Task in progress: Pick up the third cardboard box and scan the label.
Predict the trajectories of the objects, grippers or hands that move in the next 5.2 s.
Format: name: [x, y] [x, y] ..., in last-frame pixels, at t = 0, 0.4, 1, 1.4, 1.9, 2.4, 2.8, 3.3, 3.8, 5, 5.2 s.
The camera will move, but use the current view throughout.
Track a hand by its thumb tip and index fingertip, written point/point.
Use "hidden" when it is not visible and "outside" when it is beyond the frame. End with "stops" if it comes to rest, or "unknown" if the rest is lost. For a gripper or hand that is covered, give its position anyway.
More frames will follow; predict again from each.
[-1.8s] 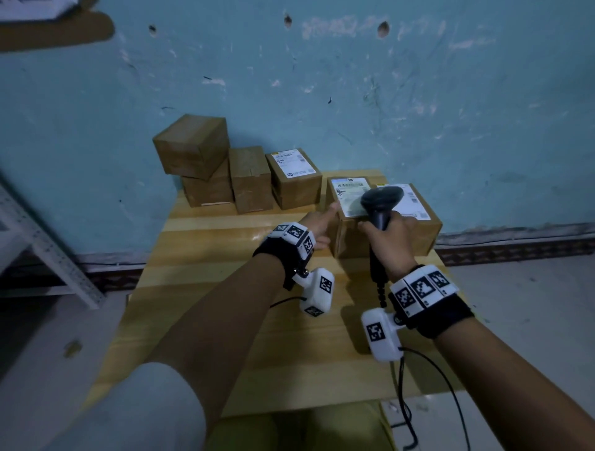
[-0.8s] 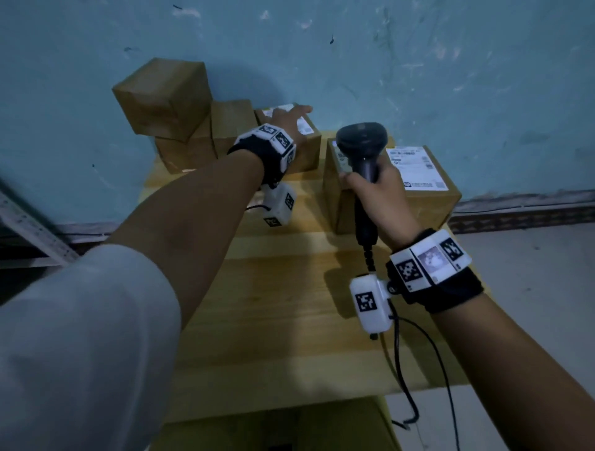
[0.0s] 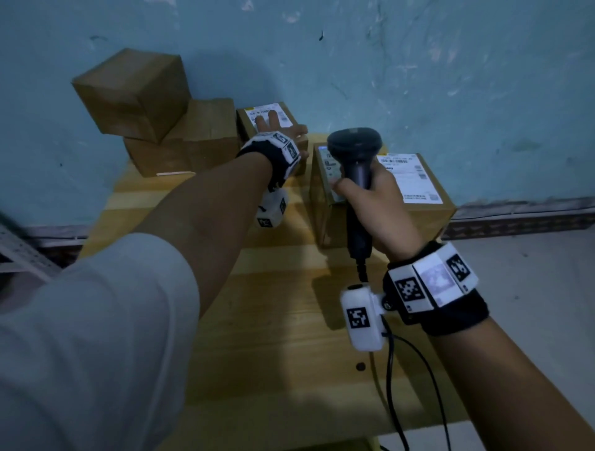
black handheld barcode scanner: [356, 169] [356, 169] [354, 167] [291, 205] [257, 249] [261, 243] [276, 227] [257, 230] [197, 270] [284, 231] [288, 228]
cardboard box with white label: [271, 128] [270, 114] [210, 105] [180, 254] [174, 280] [194, 274] [196, 254] [180, 254] [172, 241] [194, 226] [216, 221]
left hand: [300, 155]/[301, 124] [302, 137]/[302, 118] [251, 129]/[254, 97] [229, 267]/[238, 228] [234, 296]/[226, 240] [170, 243]/[177, 263] [178, 255]/[161, 227] [172, 255]/[150, 226] [177, 239]/[157, 211] [168, 200]/[188, 208] [193, 193]/[210, 202]
right hand: [332, 176]/[343, 174] [331, 176]/[343, 173] [327, 177]/[340, 176] [261, 219]/[266, 223] [234, 261]/[234, 272] [231, 251]/[232, 258] [242, 236]/[256, 222] [228, 247]/[233, 240] [163, 296]/[183, 285] [253, 250]/[263, 237] [257, 244]/[266, 229]

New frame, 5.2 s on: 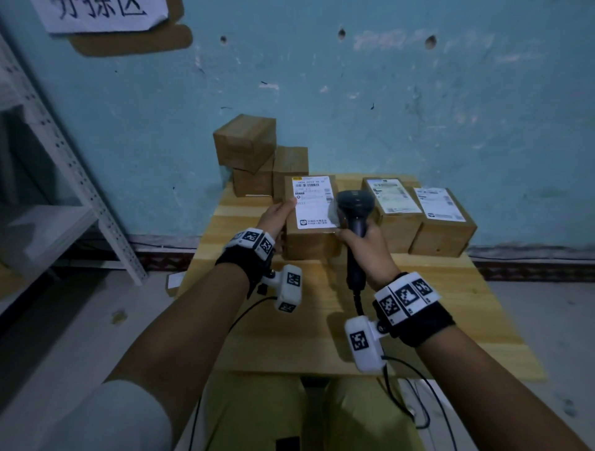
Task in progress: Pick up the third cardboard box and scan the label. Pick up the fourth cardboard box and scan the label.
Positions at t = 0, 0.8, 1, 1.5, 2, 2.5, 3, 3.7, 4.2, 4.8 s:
black handheld barcode scanner: [356, 220] [459, 158] [491, 166] [511, 182] [501, 186] [450, 156] [337, 193] [340, 197] [349, 197] [336, 211]
cardboard box with white label: [311, 214] [406, 160] [434, 165] [459, 180] [451, 182] [444, 183] stops
narrow cardboard box with white label: [290, 165] [290, 165] [290, 165] [290, 165] [290, 165] [290, 165] [290, 165] [292, 163] [285, 160] [284, 215]
left hand: [293, 199]/[297, 209] [399, 137]/[386, 157] [427, 152]/[400, 160] [448, 177]/[434, 180] [439, 179]/[427, 185] [362, 166]/[371, 168] [274, 190]/[273, 179] [310, 180]/[280, 163] [297, 189]/[266, 163] [293, 265]/[252, 210]
right hand: [336, 229]/[341, 221] [432, 163]/[444, 156] [462, 169]/[477, 163] [484, 186]/[497, 179] [476, 190]/[491, 183] [424, 162]/[439, 165] [321, 199]/[326, 194] [322, 204]/[329, 197] [331, 207]/[338, 198] [304, 220]/[322, 209]

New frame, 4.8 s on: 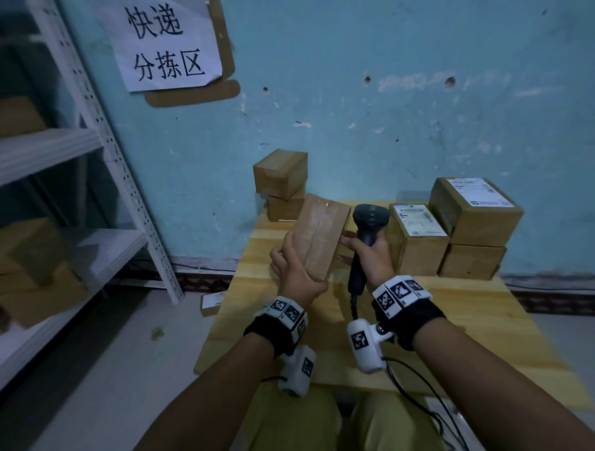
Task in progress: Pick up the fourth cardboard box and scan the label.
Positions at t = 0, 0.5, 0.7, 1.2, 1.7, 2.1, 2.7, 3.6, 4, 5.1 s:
black handheld barcode scanner: [367, 233] [373, 243] [367, 243] [371, 245] [370, 241] [375, 240] [370, 238] [362, 239] [376, 236] [366, 239]
narrow cardboard box with white label: [319, 236] [323, 243] [316, 238] [315, 242] [310, 243] [315, 241] [320, 248] stops
left hand: [328, 282]/[291, 232] [321, 256]/[293, 243] [333, 269]/[286, 232] [314, 243]/[276, 223] [289, 239]/[302, 240] [293, 241]/[299, 244] [314, 223]/[298, 240] [320, 225]/[302, 233] [317, 236]/[295, 239] [323, 247]/[284, 232]
right hand: [338, 241]/[353, 231] [348, 253]/[354, 242] [344, 257]/[348, 250] [351, 258]/[351, 243] [352, 255]/[351, 238] [354, 255]/[355, 238] [352, 252]/[352, 232] [343, 258]/[346, 238] [355, 249]/[358, 228] [343, 253]/[352, 237]

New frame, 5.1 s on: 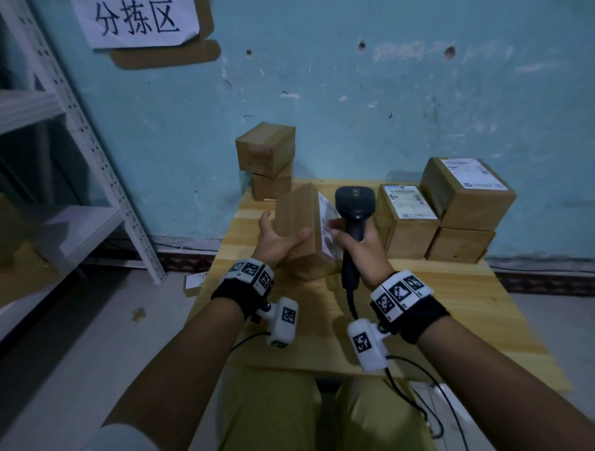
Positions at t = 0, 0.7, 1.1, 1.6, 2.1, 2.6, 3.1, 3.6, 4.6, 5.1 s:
black handheld barcode scanner: [354, 221] [354, 227] [372, 229] [360, 227] [363, 229] [370, 228] [357, 227] [364, 226] [361, 218] [358, 218]
narrow cardboard box with white label: [308, 230] [304, 241] [303, 222] [300, 217] [300, 211] [306, 217] [297, 244] [301, 233] [310, 222] [311, 234]
left hand: [309, 230]/[268, 212] [315, 231]/[280, 212] [285, 227]/[269, 209] [286, 245]/[251, 218] [304, 259]/[272, 215] [298, 238]/[260, 214] [308, 236]/[322, 185] [303, 237]/[309, 191] [297, 235]/[294, 217] [305, 238]/[298, 222]
right hand: [330, 236]/[340, 218] [327, 238]/[338, 221] [349, 235]/[355, 225] [334, 230]/[342, 222] [335, 231]/[345, 223] [343, 236]/[354, 217] [333, 248]/[344, 222] [341, 242]/[353, 223] [343, 223]/[346, 214] [344, 222]/[345, 219]

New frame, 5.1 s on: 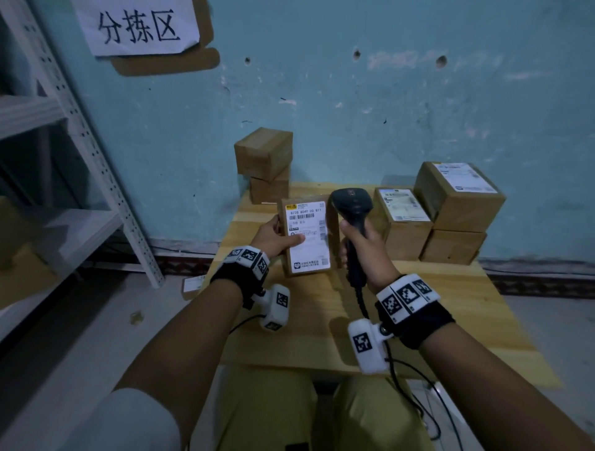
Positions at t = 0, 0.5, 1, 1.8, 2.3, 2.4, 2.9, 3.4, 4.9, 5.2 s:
black handheld barcode scanner: [353, 219] [332, 239] [315, 248] [314, 246] [321, 246] [320, 246] [321, 245] [321, 247] [326, 242] [324, 243]
narrow cardboard box with white label: [308, 235] [300, 231] [307, 216] [305, 211] [301, 213] [300, 213] [300, 215] [300, 216] [300, 228] [299, 223]
left hand: [302, 239]/[295, 224] [301, 240]/[294, 223] [298, 240]/[292, 220] [298, 240]/[292, 218] [297, 238]/[292, 221] [296, 238]/[291, 221] [297, 238]/[291, 221] [297, 238]/[292, 221] [301, 239]/[289, 225] [301, 238]/[278, 227]
right hand: [339, 223]/[340, 221] [317, 248]/[321, 244] [300, 260]/[307, 260] [297, 259]/[302, 258] [307, 257]/[312, 261] [307, 256]/[311, 263] [307, 256]/[311, 262] [308, 257]/[309, 264] [315, 259]/[320, 261] [316, 264]/[317, 266]

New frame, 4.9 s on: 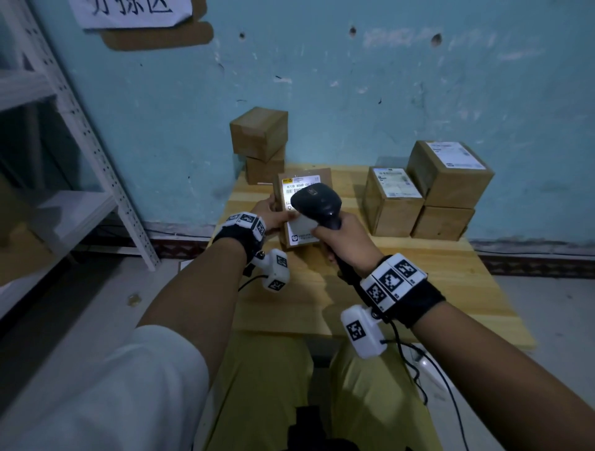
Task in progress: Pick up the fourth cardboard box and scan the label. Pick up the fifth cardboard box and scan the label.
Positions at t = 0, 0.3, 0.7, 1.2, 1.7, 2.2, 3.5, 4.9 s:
black handheld barcode scanner: [322, 214] [320, 214] [324, 214] [358, 192] [425, 148] [428, 153] [394, 147] [330, 186]
narrow cardboard box with white label: [297, 201] [296, 197] [297, 200] [305, 188] [371, 155] [388, 164] [415, 169] [415, 169]
left hand: [297, 214]/[286, 202] [297, 213]/[275, 204] [297, 213]/[285, 199] [296, 176]/[294, 194] [369, 135]/[370, 155] [380, 145]/[389, 159] [324, 150]/[314, 161] [270, 136]/[236, 111]
right hand: [311, 230]/[316, 232] [312, 235]/[314, 236] [314, 232]/[316, 236] [342, 201]/[345, 195] [407, 150]/[411, 151] [407, 159]/[422, 164] [377, 153]/[385, 152] [316, 186]/[320, 184]

